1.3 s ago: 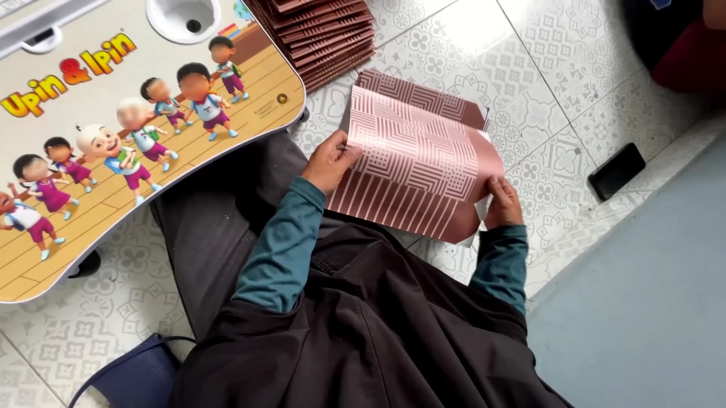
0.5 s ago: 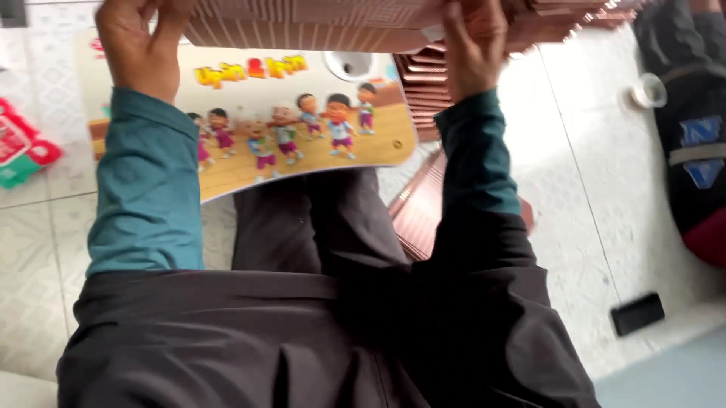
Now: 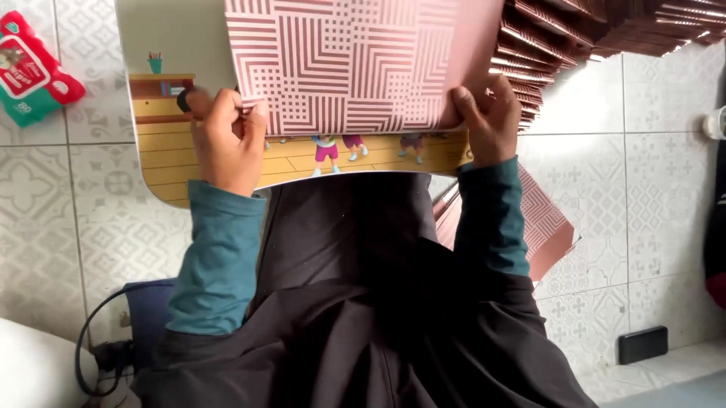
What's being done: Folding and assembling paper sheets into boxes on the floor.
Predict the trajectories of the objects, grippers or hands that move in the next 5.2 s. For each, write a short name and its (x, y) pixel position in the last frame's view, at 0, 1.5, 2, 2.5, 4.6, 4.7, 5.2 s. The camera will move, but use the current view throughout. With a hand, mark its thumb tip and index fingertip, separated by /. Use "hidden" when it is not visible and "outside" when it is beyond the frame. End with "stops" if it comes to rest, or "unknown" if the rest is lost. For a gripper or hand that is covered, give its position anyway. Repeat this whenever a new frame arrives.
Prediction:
pink patterned paper bag: (357, 62) (358, 71) (359, 86) (357, 87) (326, 79) (339, 74) (356, 86)
left hand: (259, 109)/(250, 114) (339, 123)/(340, 82) (274, 138)/(277, 100) (261, 134)/(272, 109) (356, 139)/(344, 109) (360, 139)/(346, 103) (362, 147)/(350, 104)
right hand: (458, 92)/(467, 83) (351, 146)/(352, 127) (450, 150)/(452, 133) (365, 149)/(357, 139) unknown

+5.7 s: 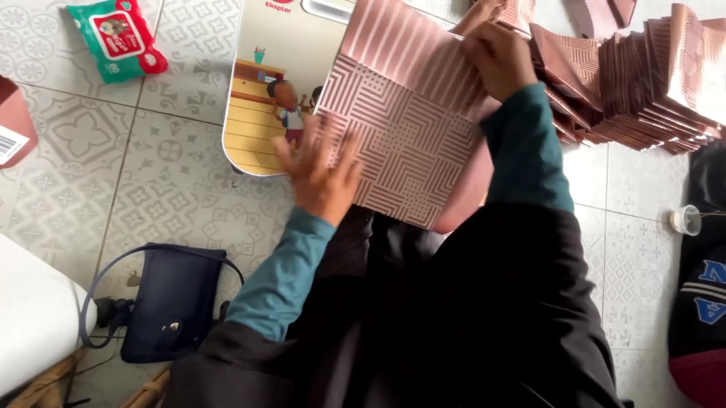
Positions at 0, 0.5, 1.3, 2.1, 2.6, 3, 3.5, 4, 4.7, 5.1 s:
pink patterned paper bag: (408, 119) (420, 142) (437, 166) (476, 184) (477, 193) (469, 208) (441, 201) (431, 184) (404, 120) (409, 113)
left hand: (357, 163)/(353, 135) (361, 150)/(315, 106) (393, 183)/(380, 140) (479, 239)/(440, 189) (464, 243)/(434, 194) (435, 238)/(415, 191) (405, 182)/(398, 178) (380, 141)/(375, 146) (346, 85)/(342, 47) (355, 81)/(346, 47)
right hand: (468, 45)/(466, 43) (514, 126)/(507, 132) (512, 177)/(519, 160) (510, 200)/(517, 157) (512, 218)/(517, 177) (515, 237)/(528, 190) (503, 208)/(492, 197) (487, 173)/(496, 166) (444, 105)/(449, 96) (444, 95)/(449, 82)

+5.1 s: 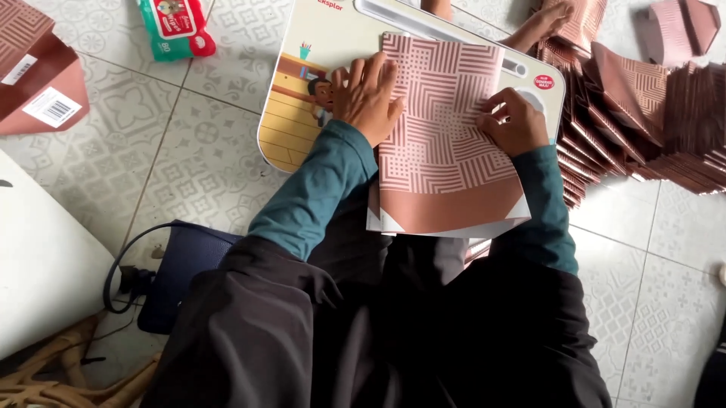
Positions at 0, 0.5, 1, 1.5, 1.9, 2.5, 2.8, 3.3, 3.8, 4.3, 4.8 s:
pink patterned paper bag: (442, 136) (441, 129) (443, 143) (444, 141) (442, 140) (443, 138) (442, 137) (443, 134) (457, 125) (463, 125) (471, 125)
left hand: (392, 98)/(389, 63) (399, 106)/(396, 63) (397, 116)/(403, 84) (395, 118)/(402, 86) (400, 121)/(400, 86) (400, 121)/(402, 85) (407, 129)/(402, 84) (409, 134)/(406, 88) (402, 151)/(412, 148) (429, 149)/(432, 152) (420, 156)/(422, 156)
right hand: (482, 123)/(489, 111) (453, 131)/(460, 88) (368, 241)/(395, 171) (387, 207)/(396, 171) (387, 213)/(392, 175) (393, 194)/(395, 170) (392, 193)/(394, 182) (394, 186)/(395, 175) (435, 185)/(433, 170) (472, 195)/(469, 192) (443, 200)/(442, 196)

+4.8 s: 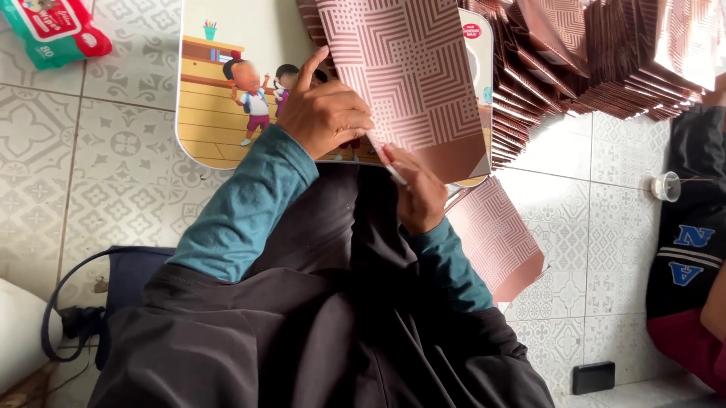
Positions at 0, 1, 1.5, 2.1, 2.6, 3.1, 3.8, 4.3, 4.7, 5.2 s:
pink patterned paper bag: (408, 82) (378, 94) (383, 87) (385, 102) (381, 102) (382, 104) (391, 102) (383, 104) (393, 104) (386, 91)
left hand: (363, 124)/(365, 125) (341, 122)/(335, 85) (350, 121)/(337, 82) (371, 96)/(369, 70) (386, 95)/(383, 58) (384, 97)/(385, 58) (385, 86)/(386, 48) (399, 121)/(411, 90) (406, 67)/(409, 35) (417, 71)/(441, 43)
right hand: (395, 169)/(393, 166) (342, 84)/(336, 48) (332, 43)/(329, 12) (367, 186)/(364, 153) (414, 78)/(408, 62) (396, 66)/(399, 36) (414, 111)/(416, 85) (417, 192)/(433, 157) (434, 181)/(438, 156) (446, 143)/(455, 145)

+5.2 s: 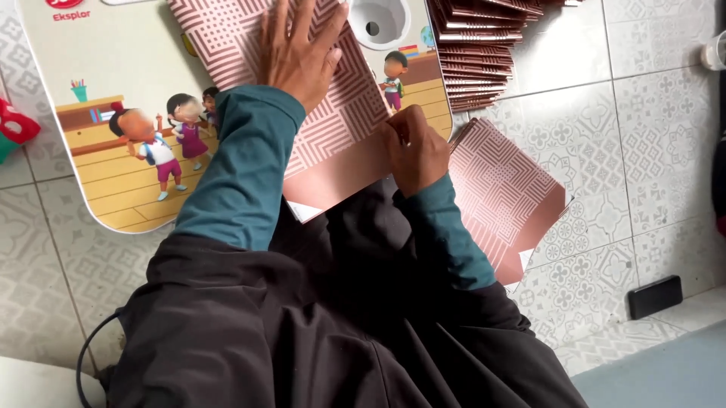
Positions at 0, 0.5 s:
left hand: (335, 49)/(348, 7) (358, 63)/(361, 16)

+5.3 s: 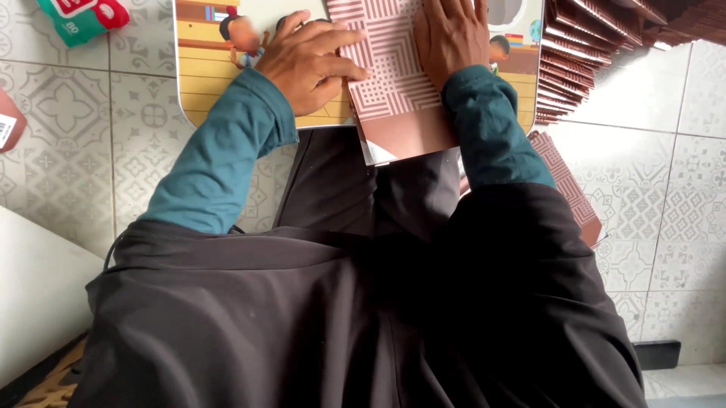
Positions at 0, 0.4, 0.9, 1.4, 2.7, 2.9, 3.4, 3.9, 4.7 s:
pink patterned paper bag: (399, 59) (418, 47) (418, 46) (420, 43) (397, 37) (398, 40) (394, 65) (412, 94) (418, 95)
left hand: (332, 74)/(359, 75) (361, 31)/(374, 30) (373, 38)/(391, 15) (378, 41)/(394, 14) (361, 81)/(364, 29) (359, 96)/(367, 55) (332, 154)/(315, 124) (343, 167)/(338, 173) (338, 160)/(337, 176)

